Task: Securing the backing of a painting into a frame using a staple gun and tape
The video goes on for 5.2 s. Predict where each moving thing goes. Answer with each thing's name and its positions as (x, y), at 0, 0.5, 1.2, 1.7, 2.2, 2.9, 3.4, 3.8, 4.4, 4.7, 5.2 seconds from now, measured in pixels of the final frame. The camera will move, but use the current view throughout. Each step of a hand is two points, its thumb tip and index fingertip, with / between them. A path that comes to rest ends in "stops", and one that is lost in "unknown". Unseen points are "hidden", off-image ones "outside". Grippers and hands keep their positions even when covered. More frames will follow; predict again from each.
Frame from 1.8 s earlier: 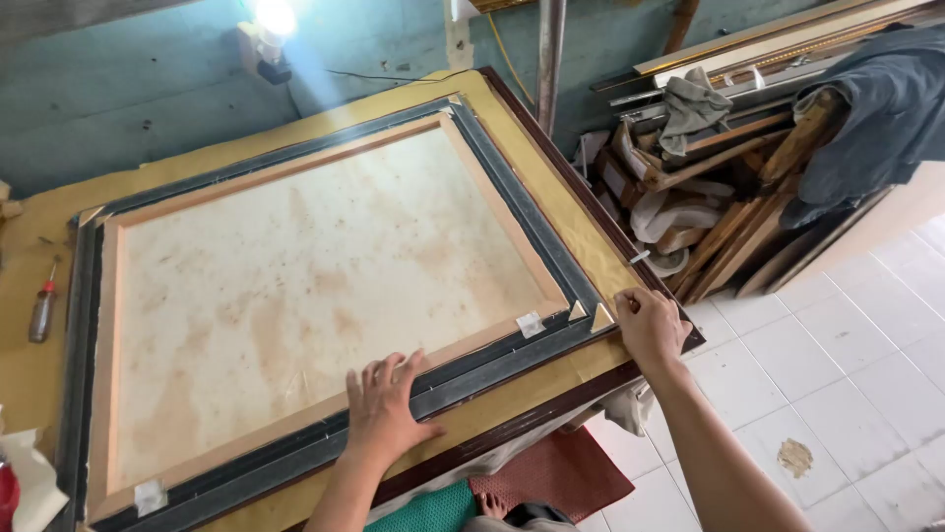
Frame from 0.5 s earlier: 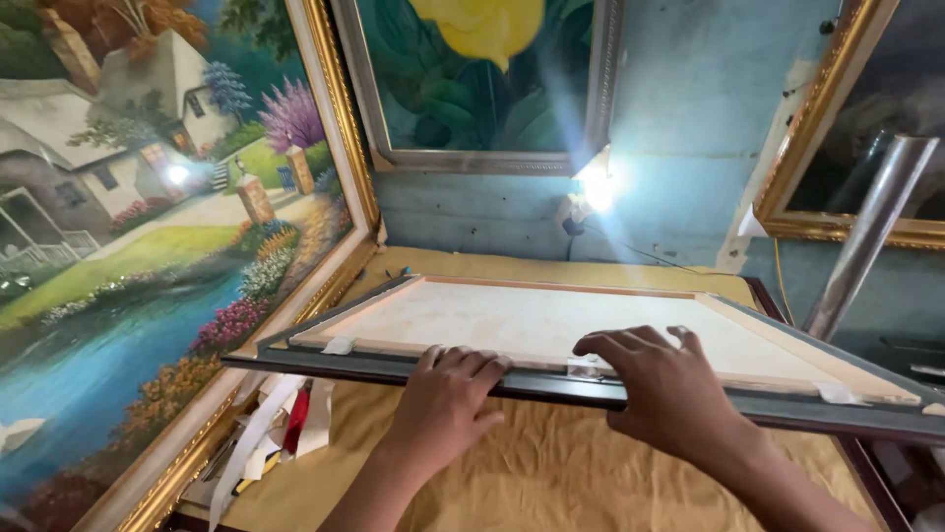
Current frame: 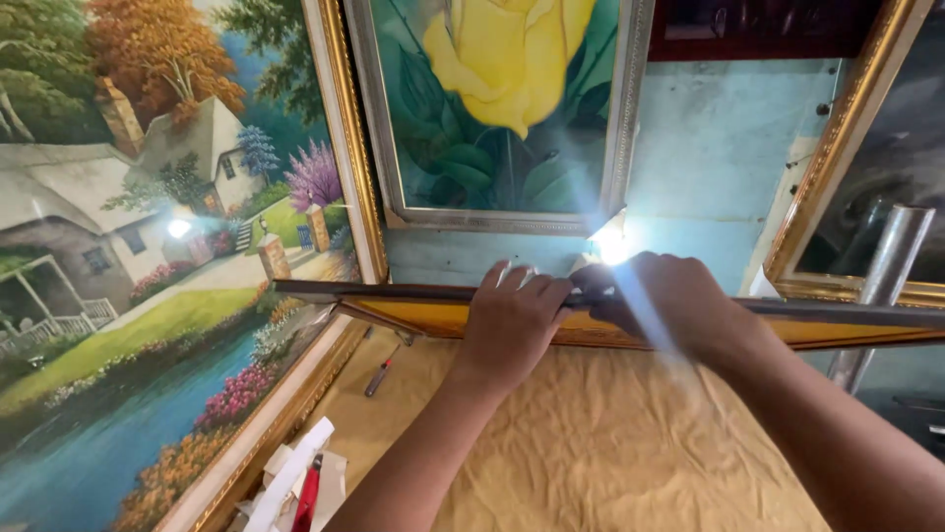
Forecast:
dark-framed harvest painting: (620, 316) (563, 258) (573, 237) (575, 163) (610, 111) (641, 195) (665, 131) (716, 103) (697, 138) (642, 134) (640, 180)
left hand: (564, 312)/(561, 290) (334, 223)/(324, 227) (343, 273)/(354, 290) (368, 305)/(424, 287) (343, 53)/(359, 94) (459, 0)/(441, 47) outside/(443, 50) outside/(438, 44) (451, 119)/(430, 162) (459, 43)/(443, 102) (654, 11)/(578, 55)
right hand: (592, 310)/(583, 287) (553, 181)/(557, 174) (540, 99)/(570, 96) outside outside outside/(937, 201) outside outside outside outside outside

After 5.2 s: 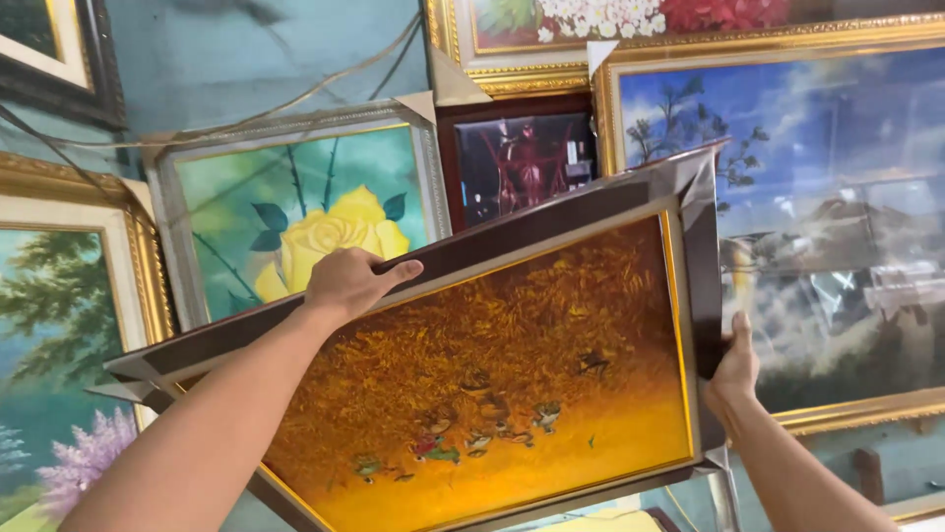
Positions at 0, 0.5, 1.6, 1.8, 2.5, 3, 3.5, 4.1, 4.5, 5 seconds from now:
dark-framed harvest painting: (472, 377) (483, 450) outside outside outside outside stops
left hand: (418, 261)/(366, 296) (482, 337)/(429, 361) outside outside outside outside outside outside outside outside
right hand: (737, 313)/(718, 338) (756, 410)/(725, 427) outside outside outside outside outside outside outside outside

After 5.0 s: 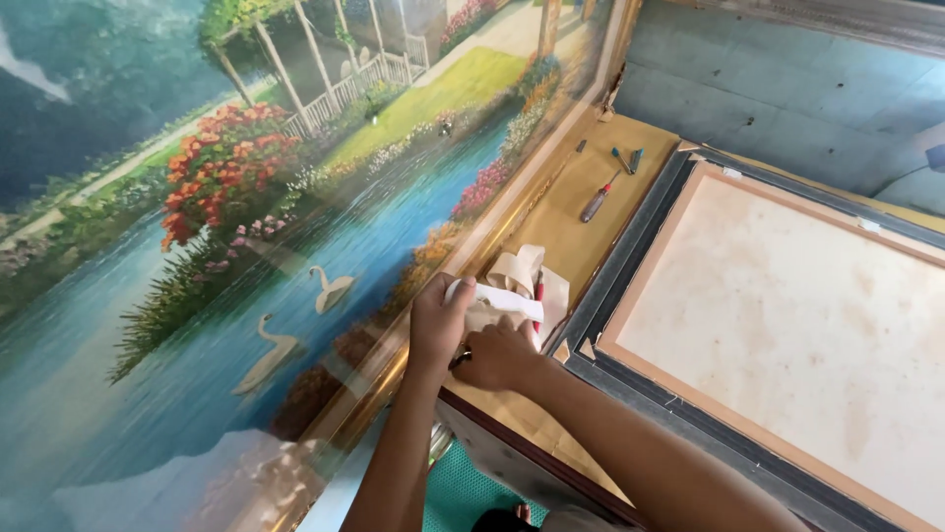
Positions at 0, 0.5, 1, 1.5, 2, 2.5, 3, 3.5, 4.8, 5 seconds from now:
metal staple gun: hidden (685, 381) (846, 483) outside outside outside outside outside outside outside
red utility knife: (539, 296) (542, 297) (545, 298) (821, 476) outside stops
single white tape strip: (499, 300) (636, 309) (572, 378) (734, 462) outside outside outside outside outside outside
tangled bunch of cream tape strips: (524, 281) (517, 326) (511, 321) stops
left hand: (466, 278)/(463, 298) (600, 286)/(606, 272) (543, 316)/(532, 311) (814, 504)/(811, 477) outside outside outside outside outside outside
right hand: (458, 375)/(475, 371) (684, 365)/(674, 374) (852, 471)/(828, 471) outside outside outside outside outside outside outside

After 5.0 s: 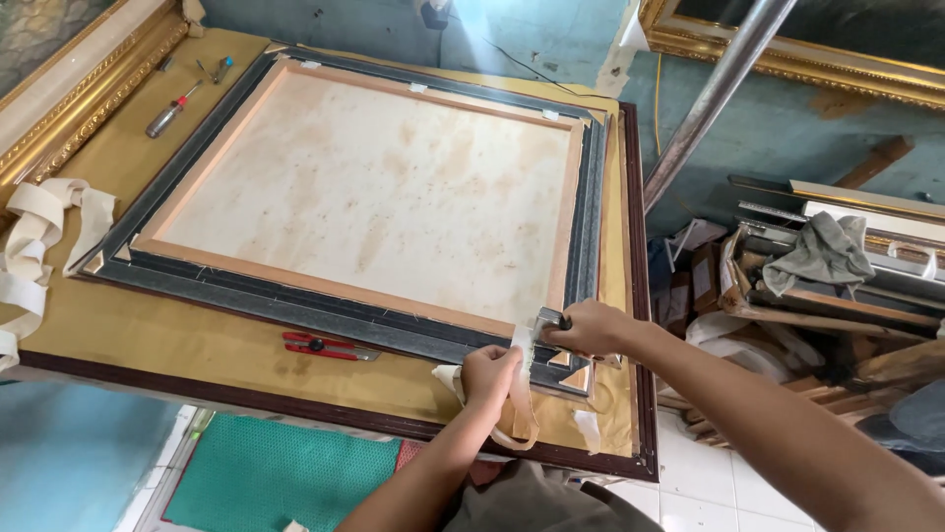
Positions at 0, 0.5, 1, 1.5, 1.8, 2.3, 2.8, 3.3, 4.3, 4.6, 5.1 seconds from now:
metal staple gun: (551, 322) (544, 324) (528, 323) (556, 332) (570, 328) (570, 337) (612, 381) (610, 366) (594, 332) (581, 328) (579, 335)
single white tape strip: (520, 381) (522, 385) (522, 387) (522, 390) (520, 391) (465, 384) stops
left hand: (516, 355)/(515, 362) (519, 350)/(516, 362) (518, 350)/(515, 363) (518, 350)/(515, 363) (527, 344)/(505, 343) (574, 370)/(572, 353) (609, 405)/(620, 394) (610, 395)/(617, 386) (614, 365)/(603, 349) (593, 358)/(587, 350) (588, 363)/(583, 356)
right hand: (542, 338)/(572, 354) (529, 335)/(561, 350) (515, 335)/(551, 350) (537, 306)/(558, 336) (565, 339)/(567, 341) (629, 334)/(617, 321) (662, 352)/(671, 387) (710, 327)/(687, 350) (606, 357)/(609, 361) (600, 371)/(606, 351) (599, 369)/(597, 359)

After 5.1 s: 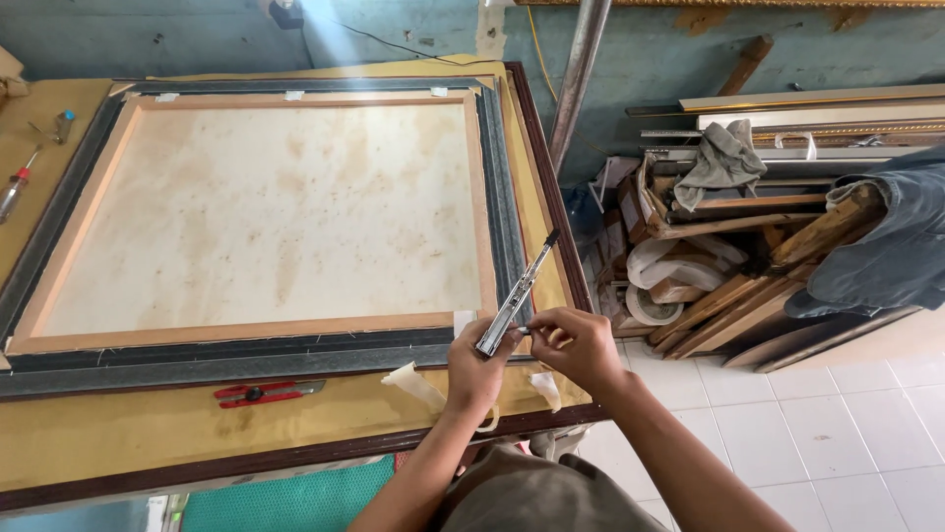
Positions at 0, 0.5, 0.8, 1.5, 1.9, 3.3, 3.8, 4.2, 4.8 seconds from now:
metal staple gun: (508, 307) (510, 311) (510, 313) (509, 304) (510, 300) (508, 320) (507, 326) (516, 346) (492, 337)
small strip of staples: (523, 330) (523, 335) (524, 338) (534, 329) (583, 317) (582, 333) stops
left hand: (523, 332)/(517, 327) (522, 334)/(517, 331) (525, 335)/(520, 333) (524, 326)/(520, 323) (525, 318)/(521, 314) (525, 340)/(521, 328) (511, 344)/(507, 335) (512, 353)/(510, 351) (471, 322)/(480, 345)
right hand: (534, 335)/(529, 326) (531, 337)/(528, 332) (536, 337)/(532, 332) (537, 337)/(533, 318) (582, 329)/(588, 322) (538, 282)/(531, 267) (560, 268)/(515, 279) (554, 282)/(525, 328) (513, 361)/(497, 332)

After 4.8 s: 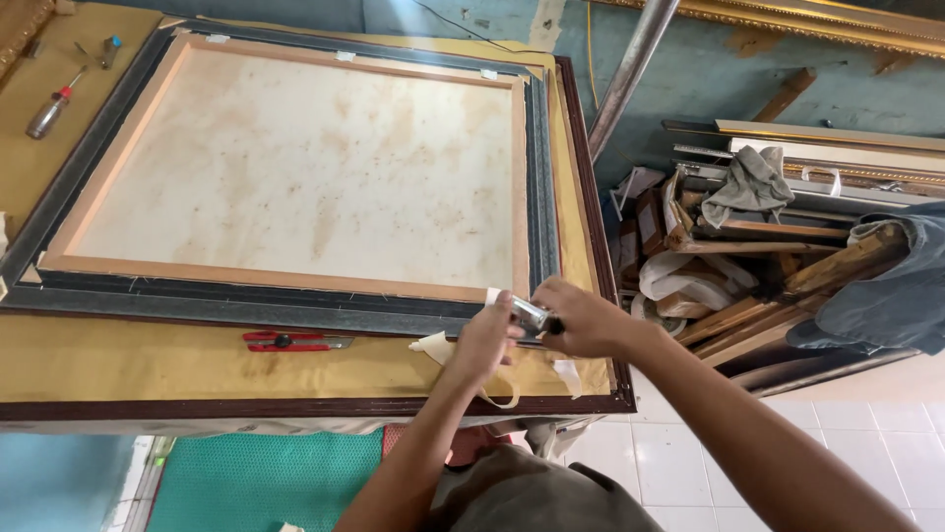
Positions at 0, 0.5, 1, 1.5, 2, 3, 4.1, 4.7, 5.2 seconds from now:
metal staple gun: (532, 316) (511, 288) (501, 288) (508, 282) (554, 328) (517, 335) (520, 332) (507, 328) (527, 314)
single white tape strip: (439, 350) (492, 308) (489, 312) (495, 310) (493, 318) stops
left hand: (517, 298)/(516, 324) (523, 370)/(497, 325) (521, 379)/(496, 325) (521, 376)/(502, 320) (494, 359)/(500, 348) (495, 360)/(499, 355) (493, 362)/(491, 358) (494, 359)/(490, 362) (492, 378)/(496, 347)
right hand: (549, 343)/(535, 313) (522, 306)/(531, 307) (497, 305)/(521, 311) (495, 292)/(534, 308) (553, 327)/(565, 330) (499, 297)/(508, 336) (497, 306)/(508, 337) (473, 302)/(502, 341) (515, 273)/(512, 316)

